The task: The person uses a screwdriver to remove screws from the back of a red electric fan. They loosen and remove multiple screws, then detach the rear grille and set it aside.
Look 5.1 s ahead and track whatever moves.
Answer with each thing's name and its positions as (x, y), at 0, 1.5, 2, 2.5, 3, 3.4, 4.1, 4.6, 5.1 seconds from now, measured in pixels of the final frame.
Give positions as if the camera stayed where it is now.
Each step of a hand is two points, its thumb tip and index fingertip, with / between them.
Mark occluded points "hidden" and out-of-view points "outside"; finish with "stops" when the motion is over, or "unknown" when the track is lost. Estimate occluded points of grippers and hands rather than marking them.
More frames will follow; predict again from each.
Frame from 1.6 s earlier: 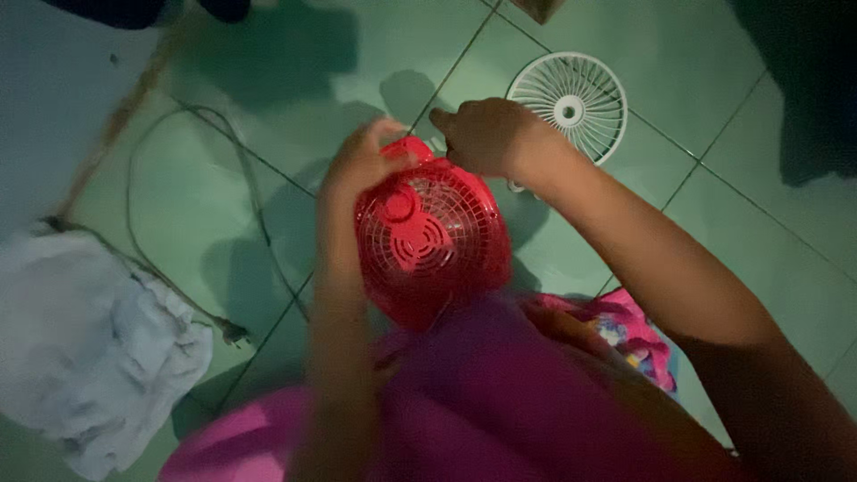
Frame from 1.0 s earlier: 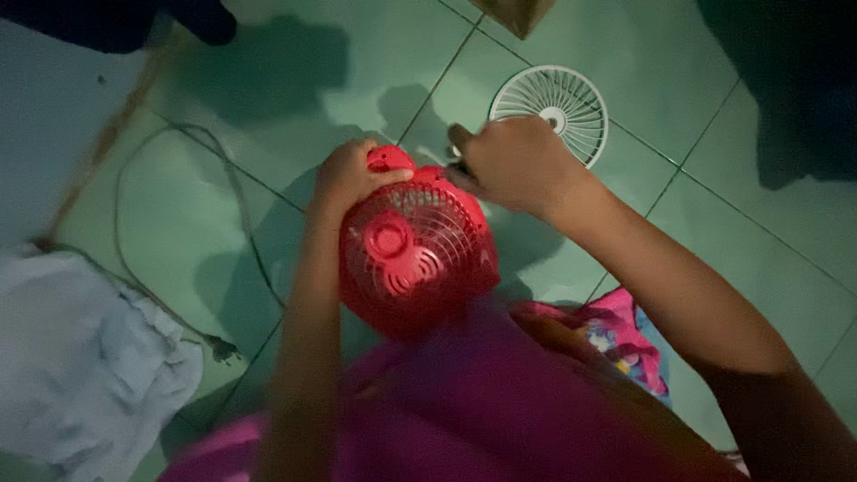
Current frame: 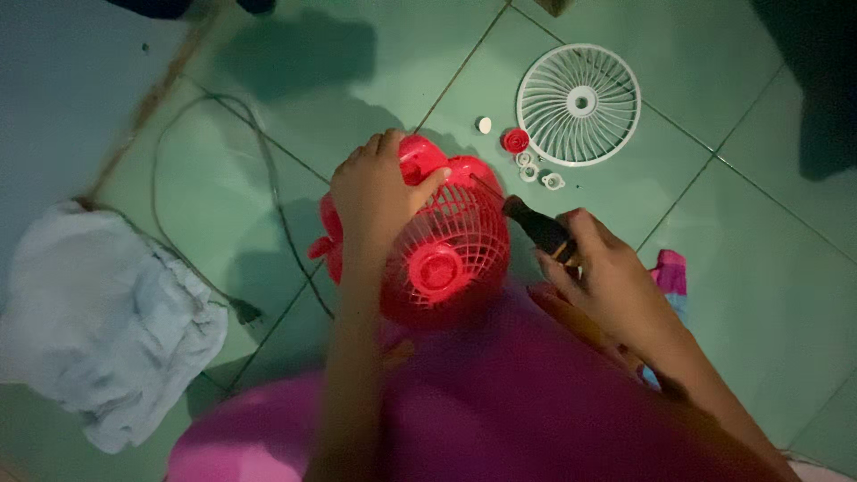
red electric fan: (418, 236) (416, 235) (419, 234) (418, 235) (420, 236) (424, 231) (413, 262) (395, 279) (400, 271)
black-handled screwdriver: (522, 213) (519, 205) (521, 204) (522, 201) (526, 206) (534, 203) (524, 228) (499, 239) (505, 236)
left hand: (444, 174)/(398, 140) (436, 171)/(390, 140) (439, 173)/(390, 141) (439, 171)/(394, 137) (442, 174)/(395, 139) (451, 170)/(403, 137) (425, 152)/(427, 176) (412, 191)/(411, 202) (431, 186)/(424, 183)
right hand: (544, 260)/(562, 235) (539, 243)/(547, 215) (545, 214)/(562, 200) (543, 243)/(551, 206) (560, 235)/(580, 211) (553, 232)/(571, 212) (547, 257)/(568, 225) (547, 264)/(547, 251) (529, 251)/(538, 248)

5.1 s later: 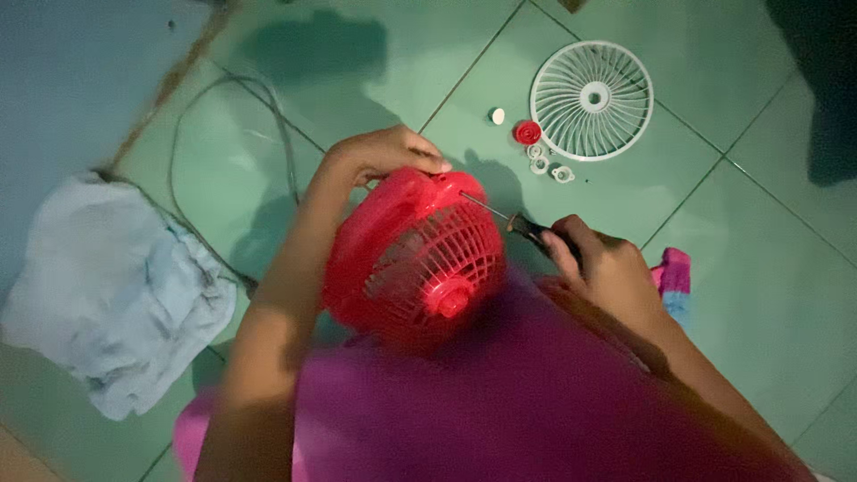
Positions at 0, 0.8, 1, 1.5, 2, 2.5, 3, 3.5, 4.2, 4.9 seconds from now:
red electric fan: (414, 257) (419, 253) (417, 253) (418, 257) (416, 253) (420, 255) (423, 257) (418, 251) (434, 224) (435, 226)
black-handled screwdriver: (524, 226) (533, 219) (531, 220) (530, 228) (532, 225) (535, 232) (544, 239) (538, 239) (532, 174) (523, 195)
left hand: (450, 172)/(441, 169) (453, 166)/(443, 164) (453, 165)/(443, 164) (453, 167)/(445, 166) (451, 167)/(442, 165) (462, 163)/(444, 178) (472, 183)/(468, 185) (461, 168)/(459, 184) (445, 127)/(435, 145) (428, 145)/(442, 128)
right hand: (547, 243)/(556, 240) (552, 258)/(587, 213) (566, 232)/(570, 233) (544, 267)/(555, 231) (554, 251)/(580, 230) (562, 267)/(566, 259) (551, 261)/(574, 231) (548, 266)/(554, 232) (548, 204)/(554, 187) (543, 230)/(542, 201)

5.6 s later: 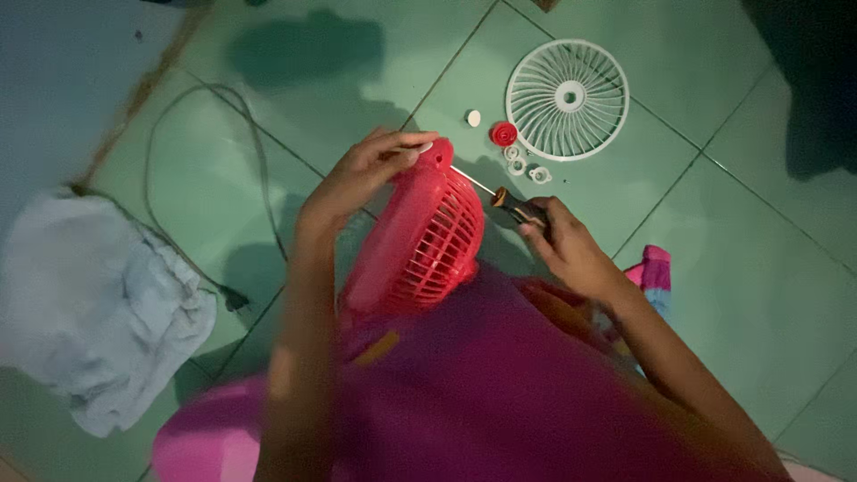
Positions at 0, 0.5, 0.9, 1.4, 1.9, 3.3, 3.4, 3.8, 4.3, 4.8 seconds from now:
red electric fan: (416, 237) (417, 237) (419, 234) (421, 234) (433, 194) (419, 141) (416, 144) (420, 142) (415, 140) (420, 203)
black-handled screwdriver: (508, 202) (508, 201) (514, 202) (512, 218) (552, 209) (538, 200) (586, 205) (604, 203) (567, 207) (555, 225)
left hand: (414, 155)/(432, 139) (424, 150)/(431, 139) (428, 148)/(431, 141) (441, 226)/(398, 192) (442, 194)/(402, 150) (469, 227)/(488, 184) (469, 230)/(486, 185) (467, 230)/(482, 185) (465, 228)/(484, 181) (417, 226)/(454, 133)
right hand: (521, 229)/(531, 210) (511, 230)/(531, 200) (522, 224)/(542, 210) (513, 244)/(523, 222) (552, 237)/(554, 219) (539, 234)/(552, 212) (569, 216)/(593, 195) (578, 207)/(595, 190) (553, 224)/(570, 203) (548, 246)/(561, 222)

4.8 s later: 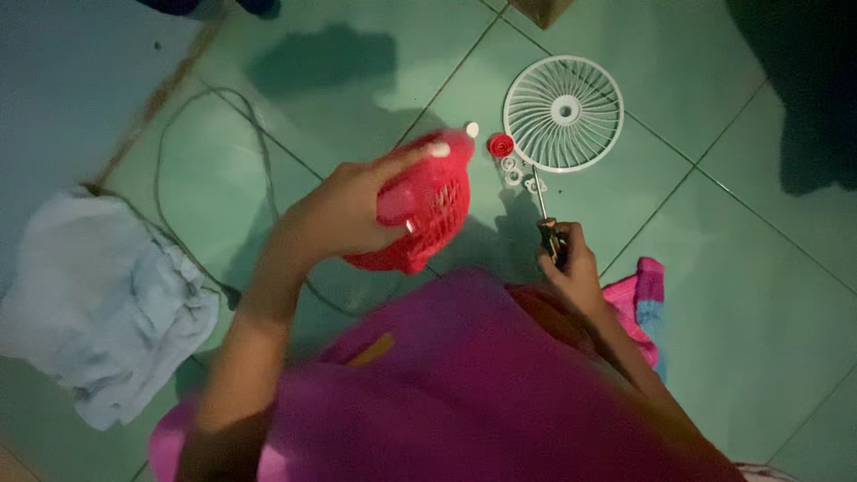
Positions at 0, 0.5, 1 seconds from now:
red electric fan: (412, 204) (382, 244) (385, 219)
black-handled screwdriver: (549, 232) (512, 199) (485, 151)
left hand: (409, 226)/(445, 138) (390, 248)/(445, 193) (396, 199)/(422, 157)
right hand: (543, 253)/(555, 229) (496, 211)/(488, 204) (464, 165)/(472, 167)

